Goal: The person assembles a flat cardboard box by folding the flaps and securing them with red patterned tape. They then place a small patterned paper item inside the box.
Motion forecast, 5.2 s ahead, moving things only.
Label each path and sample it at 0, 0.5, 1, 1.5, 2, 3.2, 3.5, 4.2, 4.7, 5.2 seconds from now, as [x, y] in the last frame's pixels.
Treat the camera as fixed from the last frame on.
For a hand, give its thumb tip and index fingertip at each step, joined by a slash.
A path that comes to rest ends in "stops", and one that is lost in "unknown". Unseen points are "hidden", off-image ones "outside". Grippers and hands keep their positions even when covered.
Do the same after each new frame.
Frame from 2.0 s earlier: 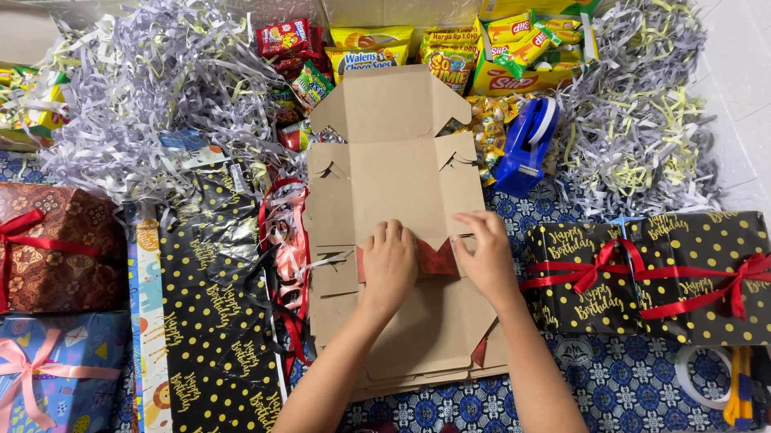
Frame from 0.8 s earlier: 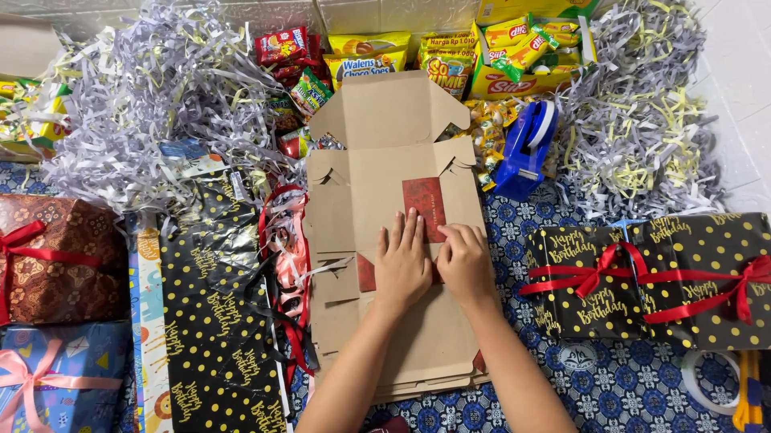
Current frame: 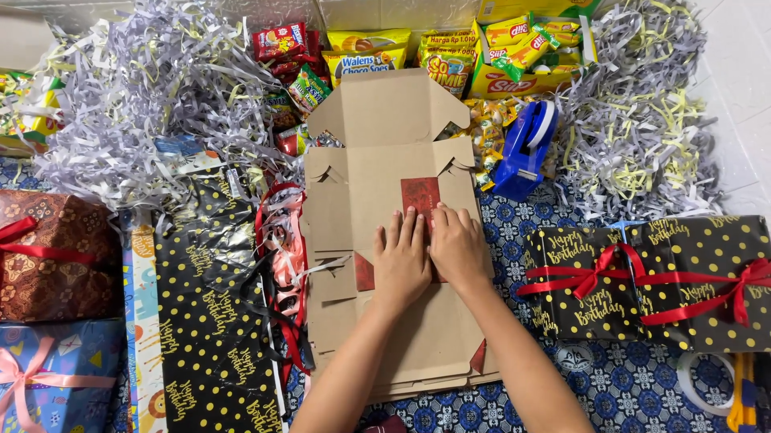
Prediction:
left hand: [426, 252]/[421, 219] [426, 250]/[420, 218] [430, 249]/[420, 217] [430, 248]/[427, 219] [431, 249]/[426, 218] [428, 248]/[426, 219] [428, 251]/[416, 217] [366, 222]/[359, 200] [331, 219]/[306, 197] [324, 213]/[317, 192]
right hand: [434, 222]/[435, 214] [437, 212]/[432, 197] [440, 198]/[439, 178] [444, 202]/[439, 185] [440, 241]/[445, 227] [443, 222]/[432, 200] [436, 211]/[433, 187] stops

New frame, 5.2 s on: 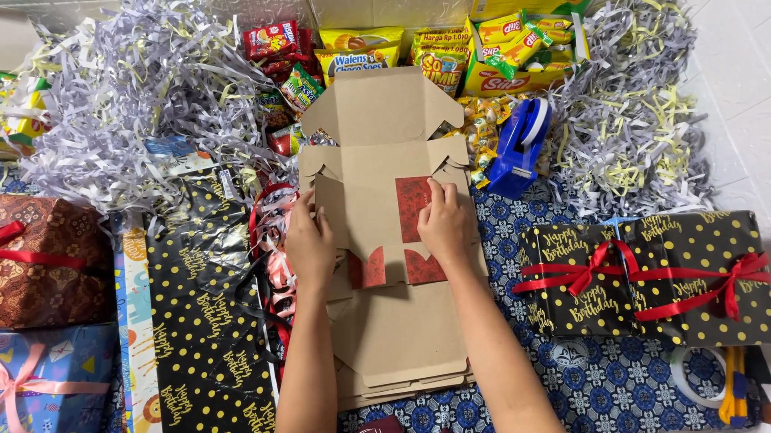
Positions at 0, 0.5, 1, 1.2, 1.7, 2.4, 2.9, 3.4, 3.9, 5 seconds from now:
left hand: [320, 213]/[312, 192] [319, 213]/[312, 204] [359, 210]/[363, 205] [359, 221]/[363, 207] [363, 223]/[353, 210] [365, 226]/[346, 193] [362, 226]/[347, 218] [353, 229]/[351, 224] [350, 236]/[350, 225] [346, 226]/[344, 192]

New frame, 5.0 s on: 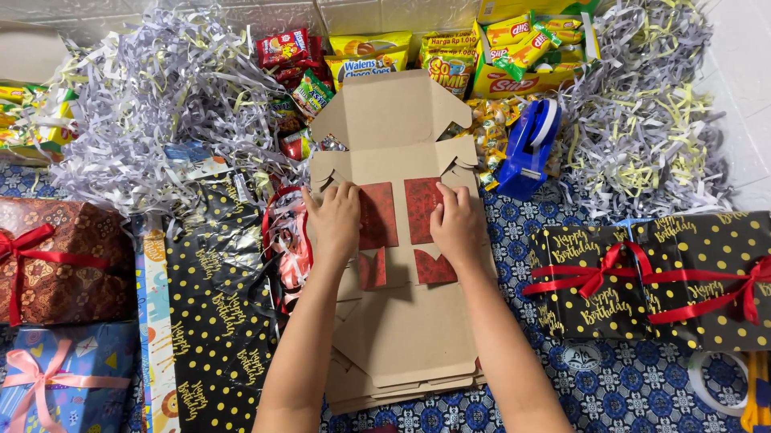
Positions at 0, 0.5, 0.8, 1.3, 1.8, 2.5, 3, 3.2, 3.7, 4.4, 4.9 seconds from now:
flat cardboard box with red patterned outside: [396, 186] [396, 186] [395, 187] [395, 186] [396, 186] [396, 186] [396, 187] [396, 186] [396, 184] [411, 180] [398, 187]
left hand: [355, 229]/[353, 195] [354, 209]/[353, 208] [363, 235]/[361, 221] [364, 250]/[360, 214] [365, 252]/[354, 221] [364, 247]/[356, 220] [365, 254]/[359, 201] [366, 254]/[359, 196] [374, 242]/[365, 211] [374, 236]/[369, 202] [307, 219]/[323, 175]
right hand: [441, 208]/[438, 187] [441, 207]/[438, 187] [440, 209]/[437, 189] [441, 209]/[437, 189] [441, 209]/[437, 190] [440, 210]/[436, 191] [441, 209]/[437, 189] [440, 209]/[438, 185] [417, 231]/[423, 183] [486, 231]/[484, 188] [421, 283]/[419, 249]

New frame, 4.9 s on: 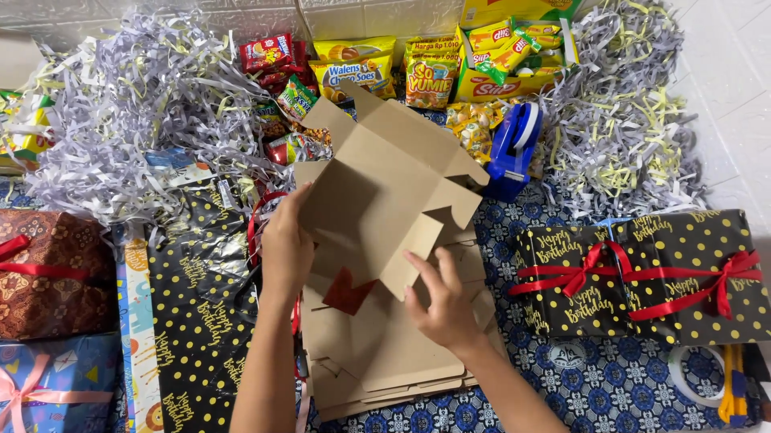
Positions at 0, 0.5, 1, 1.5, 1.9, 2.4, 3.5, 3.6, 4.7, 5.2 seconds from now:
flat cardboard box with red patterned outside: [383, 192] [378, 193] [374, 192] [373, 203] stops
left hand: [293, 226]/[307, 182] [276, 169]/[291, 132] [398, 267]/[401, 233] [395, 275]/[379, 232] [391, 247]/[381, 238] [391, 238]/[378, 239] [384, 246]/[388, 247] [384, 245]/[387, 246] [386, 250]/[389, 250] [393, 251]/[393, 251]
right hand: [407, 288]/[406, 254] [370, 304]/[357, 274] [437, 258]/[421, 232] [414, 235]/[410, 233] [406, 221]/[411, 211] [405, 233]/[410, 227] [401, 240]/[393, 236] [401, 241]/[399, 233] [397, 237]/[404, 233] [398, 236]/[406, 232]

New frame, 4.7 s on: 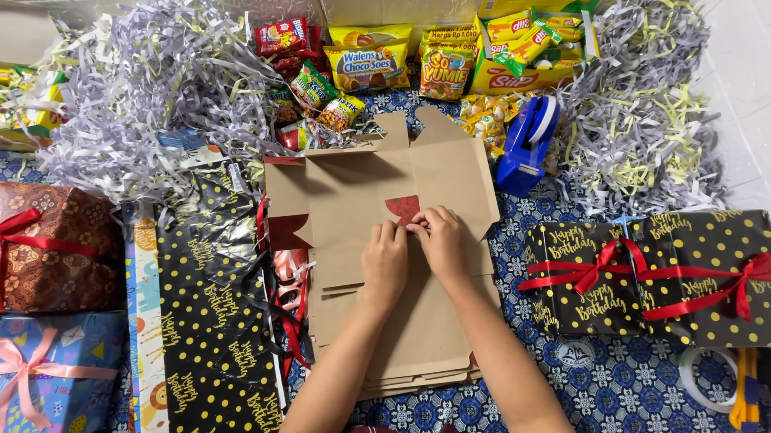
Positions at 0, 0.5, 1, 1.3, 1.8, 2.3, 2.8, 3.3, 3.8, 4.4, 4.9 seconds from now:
left hand: [397, 240]/[399, 240] [405, 240]/[405, 241] [405, 244]/[404, 242] [403, 232]/[403, 216] [404, 233]/[403, 218] [402, 235]/[397, 215] [397, 229]/[397, 223] [400, 214]/[397, 222] [400, 198]/[384, 171] [388, 183]/[370, 150] [379, 185]/[383, 158]
right hand: [408, 227]/[416, 223] [409, 226]/[418, 222] [418, 220]/[413, 214] [417, 222]/[416, 209] [419, 226]/[409, 205] [421, 221]/[407, 215] [416, 227]/[417, 220] [416, 229]/[416, 220] [406, 182]/[406, 165] [411, 168]/[403, 140] [409, 172]/[397, 160]

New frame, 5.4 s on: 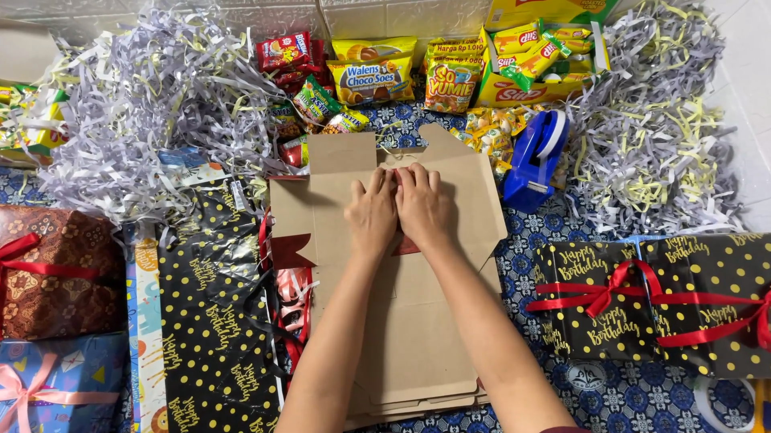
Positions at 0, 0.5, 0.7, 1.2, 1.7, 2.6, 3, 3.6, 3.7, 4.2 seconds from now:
left hand: [398, 190]/[389, 176] [400, 190]/[390, 175] [393, 192]/[387, 174] [396, 195]/[388, 184] [400, 190]/[392, 176] [398, 193]/[388, 172] [397, 191]/[388, 174] [407, 196]/[381, 184] [418, 210]/[391, 198] [405, 262]/[404, 244]
right hand: [401, 191]/[401, 175] [404, 190]/[409, 170] [404, 190]/[402, 173] [403, 194]/[397, 176] [404, 190]/[404, 171] [404, 191]/[400, 172] [403, 192]/[398, 173] [470, 206]/[484, 178] [470, 211]/[484, 181] [475, 206]/[495, 175]

